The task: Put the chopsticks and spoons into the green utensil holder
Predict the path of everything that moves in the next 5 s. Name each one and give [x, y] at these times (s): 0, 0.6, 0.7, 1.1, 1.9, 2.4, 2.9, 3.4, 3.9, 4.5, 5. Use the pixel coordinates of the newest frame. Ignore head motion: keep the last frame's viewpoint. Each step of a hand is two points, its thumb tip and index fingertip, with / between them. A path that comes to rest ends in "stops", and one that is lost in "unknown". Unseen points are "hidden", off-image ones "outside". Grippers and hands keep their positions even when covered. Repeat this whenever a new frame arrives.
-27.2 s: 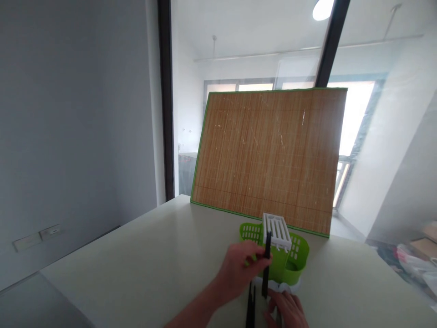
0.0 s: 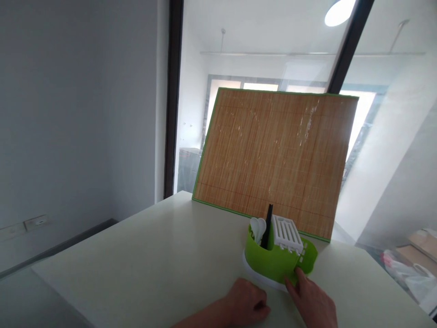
green utensil holder: [279, 258] [289, 262] [297, 263] [339, 265] [365, 264] [366, 263] [366, 263] [366, 263] [366, 263] [367, 265] [335, 268]
left hand: [264, 312]/[260, 310] [263, 310]/[259, 310] [263, 309]/[259, 310] [263, 306]/[259, 308] [261, 304]/[258, 307] [261, 303]/[255, 305] [262, 301]/[255, 303] [263, 296]/[255, 298] [337, 265]/[339, 257] [356, 258]/[349, 253] [316, 257]/[311, 252]
right hand: [288, 278]/[294, 272] [307, 278]/[311, 281] [318, 279]/[321, 282] [367, 283]/[366, 283] [391, 286]/[393, 280] [288, 303]/[291, 311] [279, 307]/[281, 311] [277, 307]/[278, 307] [273, 306]/[274, 302] [276, 296]/[272, 302] [272, 307]/[272, 302]

